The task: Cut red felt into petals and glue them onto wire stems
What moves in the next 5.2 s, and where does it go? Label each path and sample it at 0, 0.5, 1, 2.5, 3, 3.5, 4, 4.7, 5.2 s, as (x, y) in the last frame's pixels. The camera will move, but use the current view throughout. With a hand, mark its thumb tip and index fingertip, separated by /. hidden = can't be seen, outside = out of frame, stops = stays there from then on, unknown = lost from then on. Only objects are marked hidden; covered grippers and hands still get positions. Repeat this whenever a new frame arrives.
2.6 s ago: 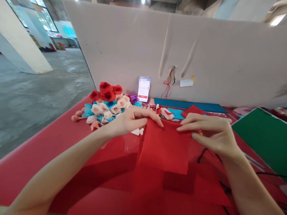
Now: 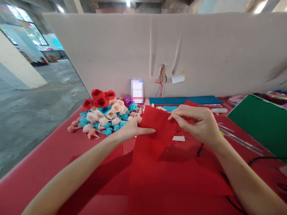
red felt strip with folds: (153, 139) (153, 130) (154, 124) (151, 123) (160, 144) (167, 169) (157, 156) (158, 154) (157, 160)
left hand: (155, 131)/(156, 129) (154, 122)/(154, 118) (153, 117)/(155, 113) (141, 109)/(144, 113) (153, 125)/(155, 138) (163, 147)/(152, 162) (154, 130)/(143, 145) (156, 129)/(148, 143) (157, 133)/(142, 144)

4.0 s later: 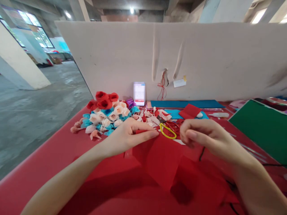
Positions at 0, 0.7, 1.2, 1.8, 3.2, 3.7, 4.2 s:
red felt strip with folds: (161, 158) (161, 156) (161, 163) (174, 169) (170, 117) (175, 123) (169, 150)
left hand: (158, 133)/(146, 147) (160, 132)/(152, 146) (161, 136)/(145, 146) (147, 119)/(156, 149) (156, 128)/(163, 133) (154, 127)/(165, 126) (147, 118)/(162, 114)
right hand: (181, 138)/(187, 149) (172, 133)/(187, 144) (169, 139)/(168, 144) (177, 146)/(175, 149) (185, 127)/(173, 119) (192, 129)/(186, 139) (192, 129)/(182, 133)

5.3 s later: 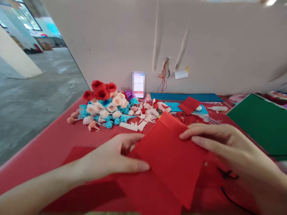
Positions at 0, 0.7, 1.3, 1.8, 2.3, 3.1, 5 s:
red felt strip with folds: (170, 158) (163, 172) (159, 174) (159, 173) (160, 171) (160, 172) (168, 173)
left hand: (149, 166)/(158, 142) (141, 193)/(152, 187) (139, 189)/(149, 185) (138, 190)/(149, 184) (138, 189)/(150, 184) (138, 190)/(150, 183) (165, 175)/(173, 152)
right hand: (188, 137)/(181, 139) (177, 175)/(170, 167) (176, 186)/(163, 177) (172, 193)/(164, 167) (169, 181)/(168, 163) (169, 173)/(164, 153) (205, 201)/(192, 189)

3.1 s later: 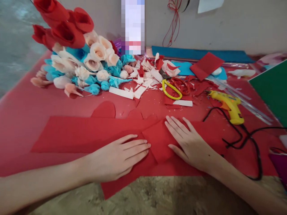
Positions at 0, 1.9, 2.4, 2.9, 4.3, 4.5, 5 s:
red felt strip with folds: (160, 143) (169, 145) (172, 145) (173, 146) (172, 114) (173, 145) (156, 143)
left hand: (134, 160)/(147, 153) (165, 146)/(178, 123) (169, 150)/(181, 132) (177, 135)/(175, 132) (166, 80)/(180, 75) (158, 94)/(188, 86) (153, 113)/(179, 113)
right hand: (169, 144)/(165, 123) (218, 182)/(202, 168) unknown

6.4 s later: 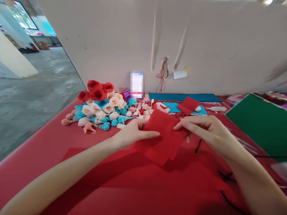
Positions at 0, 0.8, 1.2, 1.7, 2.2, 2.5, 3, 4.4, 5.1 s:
red felt strip with folds: (161, 136) (165, 124) (167, 124) (163, 162) (160, 168) (158, 168) (162, 159) (166, 108) (164, 114)
left hand: (160, 132)/(161, 129) (161, 132)/(162, 135) (159, 136)/(162, 136) (156, 136)/(165, 132) (147, 148)/(169, 150) (155, 150)/(168, 146) (150, 143)/(166, 142) (148, 119)/(148, 119) (153, 126)/(140, 94)
right hand: (181, 123)/(177, 131) (176, 135)/(170, 128) (179, 133)/(173, 128) (187, 141)/(175, 140) (178, 152)/(170, 157) (180, 151)/(176, 161) (177, 139)/(175, 151) (189, 119)/(185, 111) (184, 124)/(182, 117)

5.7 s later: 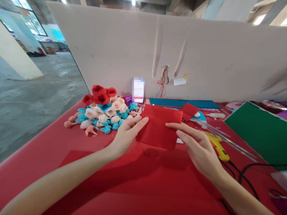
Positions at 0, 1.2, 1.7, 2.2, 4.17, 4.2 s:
red felt strip with folds: (160, 127) (155, 130) (146, 119) (149, 124) (152, 152) (151, 150)
left hand: (148, 118)/(148, 129) (151, 123)/(152, 117) (141, 114)/(142, 109) (146, 117)/(146, 116) (151, 142)/(162, 143) (152, 145)/(160, 144)

